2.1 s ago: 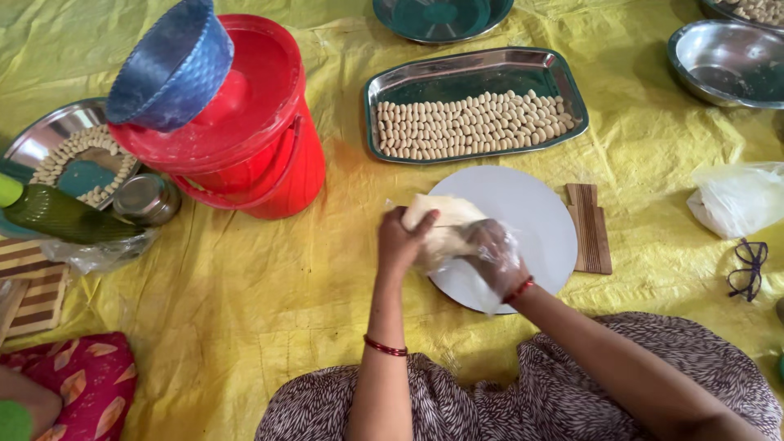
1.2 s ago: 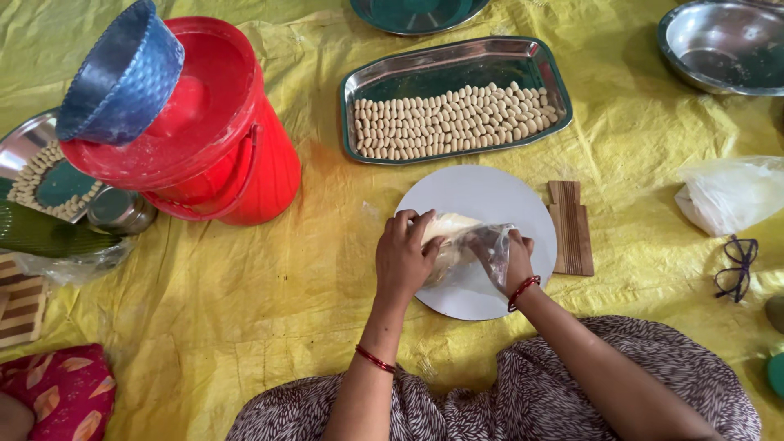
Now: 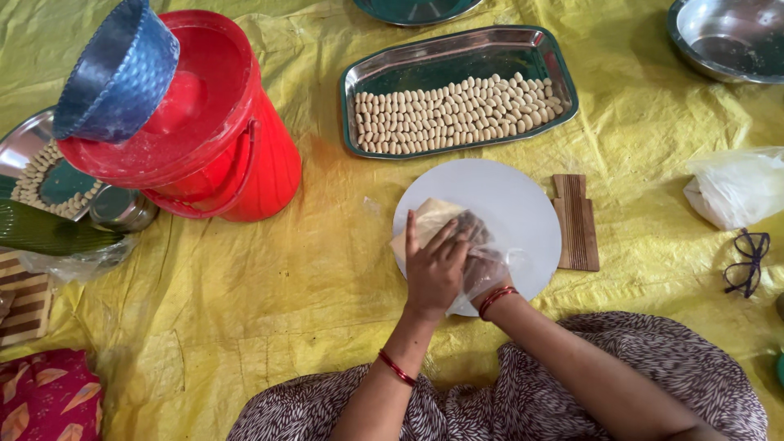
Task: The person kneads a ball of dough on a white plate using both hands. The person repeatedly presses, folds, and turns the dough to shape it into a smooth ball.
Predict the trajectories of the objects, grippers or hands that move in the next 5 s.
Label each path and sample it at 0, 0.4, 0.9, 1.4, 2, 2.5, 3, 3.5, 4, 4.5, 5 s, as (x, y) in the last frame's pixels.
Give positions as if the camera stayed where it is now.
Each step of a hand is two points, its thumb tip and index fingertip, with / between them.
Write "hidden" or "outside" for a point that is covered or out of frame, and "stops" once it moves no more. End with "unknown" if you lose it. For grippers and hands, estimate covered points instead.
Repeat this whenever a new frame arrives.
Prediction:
clear plastic bag of dough: (448, 238) (476, 241) (478, 240) (473, 249) (423, 270) (412, 228) (427, 250) (450, 256) (446, 255) (447, 252) (442, 255)
left hand: (482, 249)/(469, 236) (433, 236)/(433, 229) (450, 238)/(438, 238) (449, 234)/(438, 218) (385, 228)/(385, 220) (362, 232)/(349, 206) (391, 245)/(395, 224) (431, 287)/(436, 227) (442, 275)/(421, 230) (417, 261)/(427, 241) (419, 256)/(422, 245)
right hand: (454, 256)/(456, 234) (476, 261)/(475, 216) (478, 257)/(479, 232) (468, 266)/(467, 235) (437, 303)/(434, 268) (466, 243)/(441, 227) (451, 258)/(444, 246) (455, 266)/(453, 237) (475, 267)/(455, 244) (460, 255)/(457, 232) (447, 270)/(459, 243)

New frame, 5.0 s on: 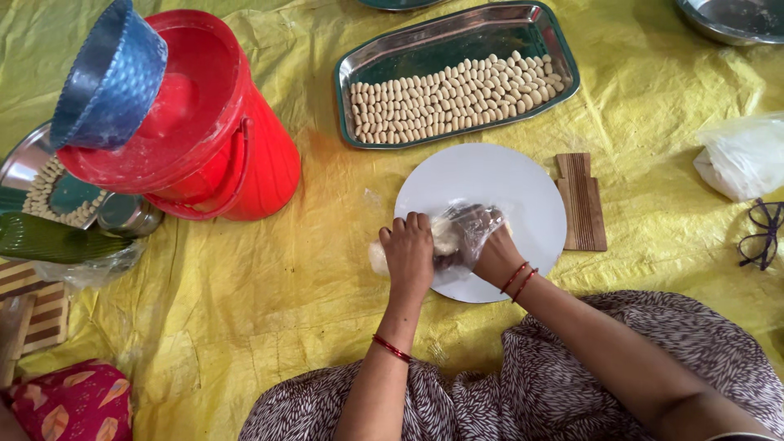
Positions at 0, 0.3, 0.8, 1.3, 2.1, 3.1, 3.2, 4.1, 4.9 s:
clear plastic bag of dough: (441, 239) (442, 237) (430, 239) (419, 240) (411, 217) (411, 235) (410, 235) (327, 218) (314, 230)
ball of dough: hidden hidden hidden (522, 345) (498, 204) (499, 201) (499, 201) (499, 201) (482, 206)
left hand: (419, 241)/(421, 229) (421, 234)/(423, 222) (409, 254)/(409, 228) (384, 249)/(386, 237) (382, 232)/(370, 219) (387, 233)/(396, 222) (385, 234)/(393, 223) (309, 214)/(286, 212) (401, 217)/(380, 185)
right hand: (446, 253)/(457, 226) (447, 262)/(455, 223) (433, 259)/(447, 250) (480, 337)/(493, 314) (492, 235)/(482, 225) (406, 257)/(411, 238) (410, 268)/(411, 248) (630, 192)/(649, 155) (464, 224)/(475, 167)

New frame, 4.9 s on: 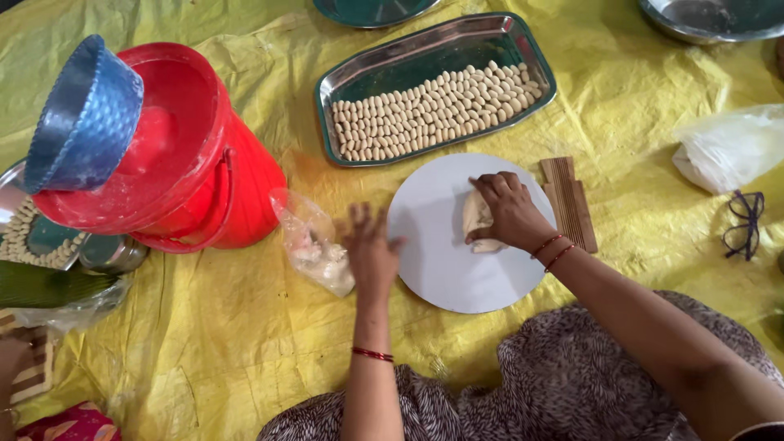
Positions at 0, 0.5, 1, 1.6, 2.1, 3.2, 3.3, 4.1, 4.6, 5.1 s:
ball of dough: (484, 220) (457, 195) (469, 257) (437, 211) (477, 268) (451, 259) (454, 272) (419, 241) (461, 252) (432, 211)
left hand: (405, 238)/(382, 208) (436, 285)/(417, 230) (429, 304)/(409, 248) (424, 294)/(406, 239) (419, 303)/(397, 248) (418, 306)/(396, 249) (418, 307)/(396, 250) (413, 304)/(391, 248) (411, 297)/(389, 247) (413, 286)/(393, 238)
right hand: (469, 240)/(474, 184) (432, 183)/(457, 179) (484, 280)/(475, 257) (412, 196)/(438, 195) (486, 284)/(482, 265) (477, 301)/(435, 272) (461, 297)/(449, 275) (402, 241)/(414, 229) (441, 242)/(462, 219) (400, 184)/(418, 187)

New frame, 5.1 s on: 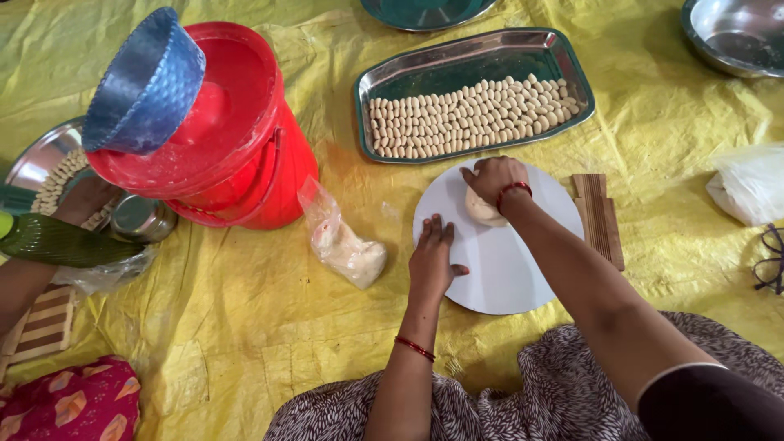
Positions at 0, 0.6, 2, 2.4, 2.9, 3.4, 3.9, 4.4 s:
ball of dough: (485, 205) (506, 252) (495, 252) (471, 213) (498, 245) (484, 198) (515, 200) (520, 227)
left hand: (464, 273)/(450, 224) (462, 278)/(447, 228) (465, 289)/(451, 232) (466, 283)/(451, 227) (464, 289)/(448, 232) (466, 286)/(450, 231) (463, 286)/(446, 229) (460, 290)/(444, 230)
right hand: (461, 174)/(476, 179) (501, 268)/(510, 234) (495, 246)/(486, 235) (459, 194)/(458, 194) (503, 264)/(481, 221) (477, 187)/(486, 178) (513, 182)/(525, 159) (527, 222)/(533, 202)

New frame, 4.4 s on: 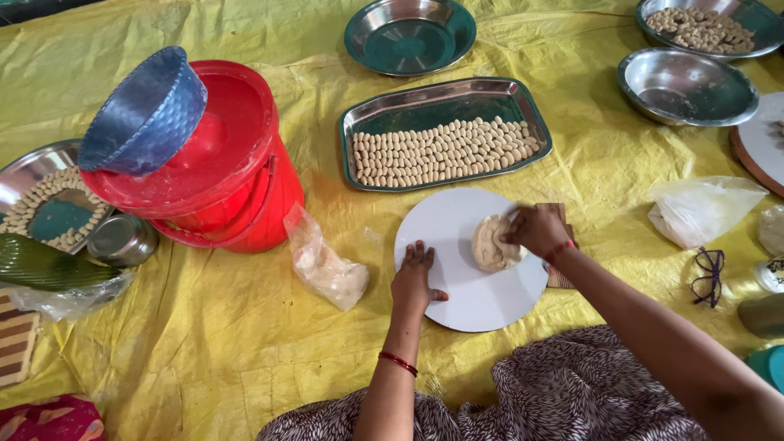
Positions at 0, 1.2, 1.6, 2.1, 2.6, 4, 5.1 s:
ball of dough: (496, 243) (546, 256) (548, 220) (556, 290) (521, 241) (507, 230) (507, 230)
round white plate: (472, 258) (472, 258) (472, 258) (472, 258) (472, 258) (484, 279) (474, 258)
left hand: (445, 301)/(430, 247) (529, 254)/(527, 210) (524, 224)/(523, 208) (520, 309)/(525, 270) (494, 239)/(494, 231) (432, 293)/(424, 288) (421, 282)/(400, 262)
right hand: (503, 238)/(506, 221) (533, 263)/(530, 222) (538, 215)/(534, 204) (544, 304)/(545, 252) (519, 224)/(513, 219) (548, 261)/(555, 238) (495, 180)/(493, 176)

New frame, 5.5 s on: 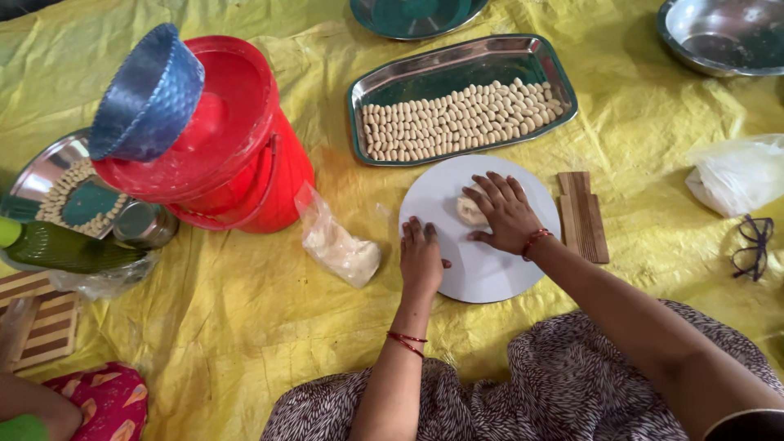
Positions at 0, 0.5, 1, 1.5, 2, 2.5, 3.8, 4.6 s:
ball of dough: (475, 206) (473, 233) (473, 212) (459, 208) (453, 189) (469, 207) (450, 233) (467, 229)
left hand: (445, 259)/(427, 223) (416, 253)/(426, 226) (448, 263)/(440, 237) (449, 268)/(423, 223) (457, 279)/(425, 219) (457, 291)/(424, 224) (454, 293)/(421, 227) (448, 300)/(417, 233)
right hand: (469, 238)/(466, 190) (475, 255)/(463, 219) (490, 245)/(470, 219) (450, 228)/(450, 197) (439, 205)/(442, 191) (448, 232)/(474, 188) (458, 235)/(447, 227) (480, 247)/(481, 220)

